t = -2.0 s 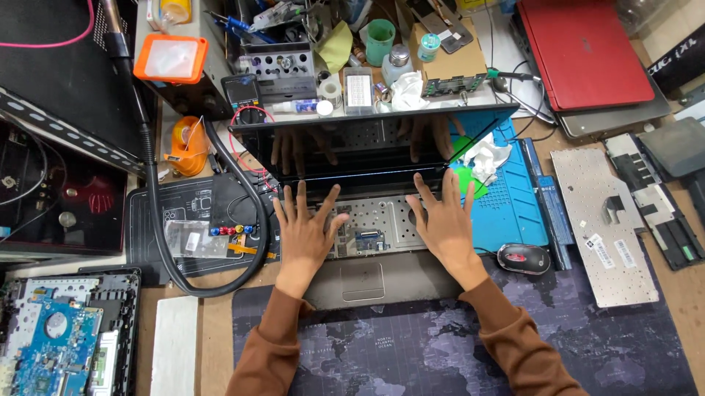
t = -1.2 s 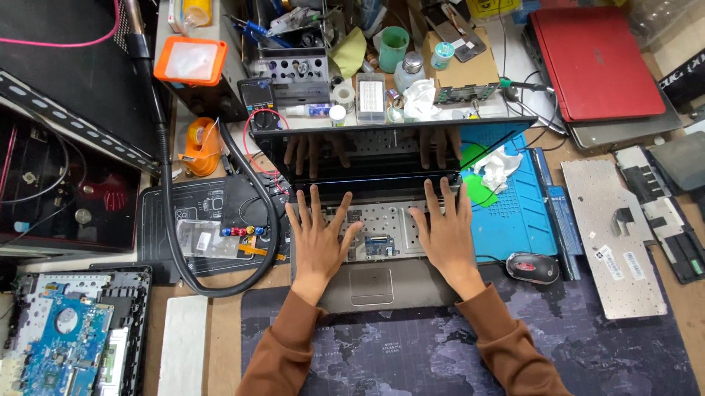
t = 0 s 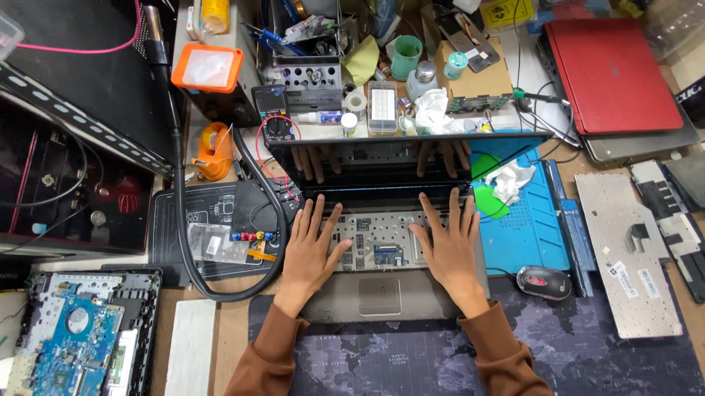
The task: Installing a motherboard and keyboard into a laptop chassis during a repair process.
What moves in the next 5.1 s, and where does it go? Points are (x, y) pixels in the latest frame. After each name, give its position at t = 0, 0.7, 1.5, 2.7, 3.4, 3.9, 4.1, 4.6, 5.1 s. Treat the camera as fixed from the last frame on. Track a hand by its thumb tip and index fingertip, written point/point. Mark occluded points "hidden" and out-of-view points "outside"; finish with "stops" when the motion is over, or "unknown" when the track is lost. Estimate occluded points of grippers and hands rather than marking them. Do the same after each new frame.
left hand: (351, 241)/(342, 206) (344, 235)/(340, 206) (355, 229)/(354, 201) (329, 233)/(327, 210) (304, 230)/(297, 246) (309, 231)/(296, 245) (313, 234)/(288, 223) (462, 263)/(443, 231) (530, 273)/(512, 245)
right hand: (412, 228)/(421, 197) (409, 226)/(423, 195) (366, 237)/(368, 206) (425, 238)/(437, 207) (475, 218)/(474, 214) (474, 219)/(472, 224) (474, 220)/(474, 229) (519, 244)/(527, 225) (605, 267)/(644, 245)

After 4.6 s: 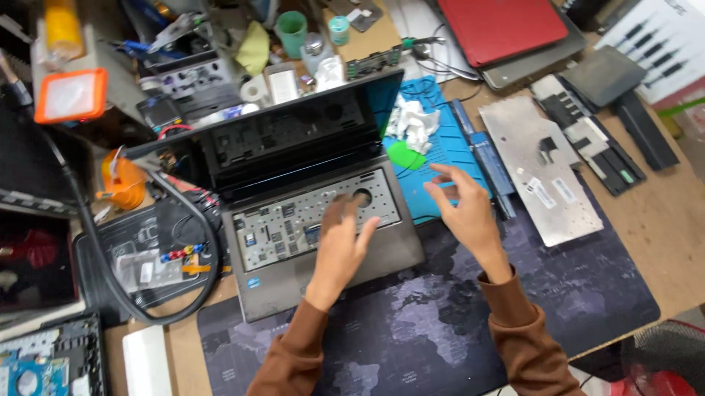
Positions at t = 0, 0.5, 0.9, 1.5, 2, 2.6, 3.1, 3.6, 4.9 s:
black laptop keyboard with silver metal backing: (539, 169) (539, 169) (540, 168) (442, 205) (333, 268) (326, 277) stops
left hand: (381, 219)/(360, 194) (450, 210)/(433, 188) (448, 210)/(431, 190) (390, 221)/(376, 207) (326, 264)/(317, 246) (310, 242)/(313, 246) (305, 233)/(311, 239) (304, 231)/(307, 211) (298, 252)/(308, 237)
right hand: (427, 186)/(432, 166) (516, 185)/(548, 154) (511, 200)/(552, 151) (457, 268)/(456, 192) (365, 303)/(328, 252) (332, 264)/(318, 246) (323, 242)/(319, 241) (316, 240)/(317, 238) (326, 233)/(324, 232)

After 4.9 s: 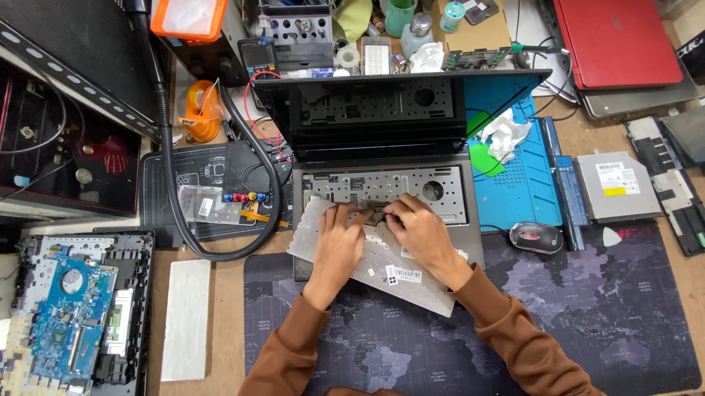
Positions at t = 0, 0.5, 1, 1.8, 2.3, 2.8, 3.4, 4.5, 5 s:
black laptop keyboard with silver metal backing: (376, 255) (378, 253) (383, 252) (380, 254) (376, 256) (377, 254) (379, 259) (392, 202) (384, 198)
left hand: (359, 226)/(372, 215) (359, 225)/(371, 213) (360, 225)/(373, 215) (370, 232)/(379, 215) (366, 232)/(375, 216) (367, 233)/(380, 215) (370, 234)/(380, 218) (309, 211)/(310, 201) (323, 189)/(310, 171)
right hand: (390, 216)/(389, 214) (388, 214)/(388, 212) (390, 210)/(388, 211) (405, 227)/(390, 224) (405, 238)/(387, 223) (402, 237)/(386, 219) (403, 226)/(387, 217) (460, 196)/(465, 174) (447, 179)/(452, 160)

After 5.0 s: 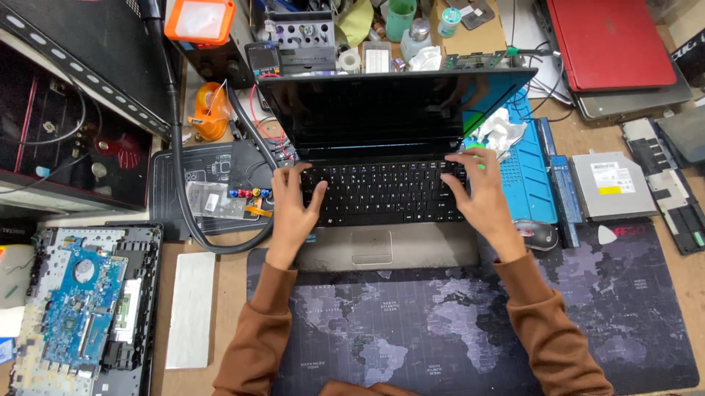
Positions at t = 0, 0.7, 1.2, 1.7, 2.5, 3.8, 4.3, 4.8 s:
left hand: (323, 183)/(311, 166) (332, 196)/(318, 178) (339, 202)/(319, 181) (345, 205)/(321, 180) (350, 205)/(338, 171) (377, 205)/(379, 173) (360, 200)/(353, 167) (337, 195)/(324, 164)
right hand: (443, 174)/(448, 156) (425, 187)/(440, 165) (422, 192)/(438, 165) (415, 188)/(432, 164) (404, 189)/(432, 163) (381, 196)/(401, 170) (409, 187)/(421, 152) (424, 182)/(445, 149)

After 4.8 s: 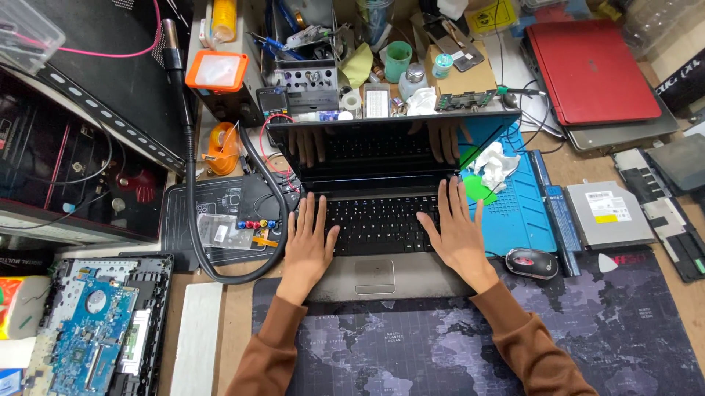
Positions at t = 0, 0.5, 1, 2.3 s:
left hand: (337, 228)/(325, 198) (338, 268)/(321, 234) (335, 286)/(317, 252) (369, 232)/(365, 204)
right hand: (420, 215)/(439, 183) (416, 259)/(445, 218) (422, 285)/(450, 241) (372, 237)/(374, 206)

